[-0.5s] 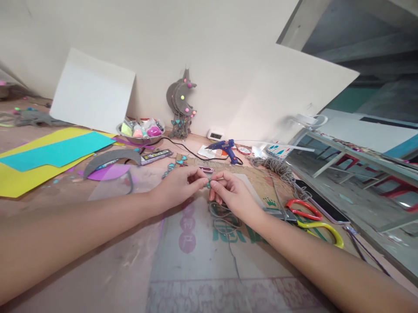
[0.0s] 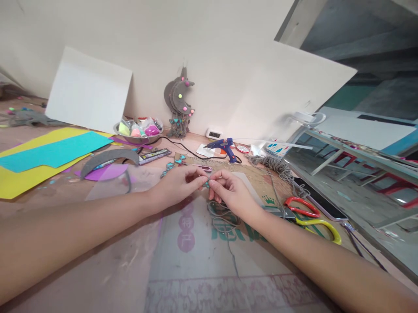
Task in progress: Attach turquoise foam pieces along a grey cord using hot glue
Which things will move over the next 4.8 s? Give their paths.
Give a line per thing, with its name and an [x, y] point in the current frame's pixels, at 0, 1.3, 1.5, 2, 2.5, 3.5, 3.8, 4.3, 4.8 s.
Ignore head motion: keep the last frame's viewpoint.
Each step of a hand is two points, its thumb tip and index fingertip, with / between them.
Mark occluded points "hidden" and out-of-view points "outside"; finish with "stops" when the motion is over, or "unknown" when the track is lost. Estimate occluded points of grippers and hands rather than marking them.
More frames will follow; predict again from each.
grey cord with turquoise foam piece: [207, 184] [215, 176] [211, 178] [210, 178] [210, 178] [208, 182] [206, 185] [204, 187] [206, 182]
left hand: [206, 179]/[209, 184] [201, 174]/[199, 179] [200, 173]/[197, 180] [203, 177]/[202, 182] [202, 179]/[202, 179] [205, 183]/[204, 185] [205, 178]/[206, 185] [205, 177]/[203, 185] [199, 169]/[198, 179]
right hand: [208, 181]/[210, 183] [217, 172]/[217, 177] [214, 174]/[215, 178] [214, 174]/[215, 178] [214, 174]/[214, 178] [210, 178]/[210, 181] [209, 180]/[209, 184] [208, 182]/[206, 185] [210, 179]/[209, 182]

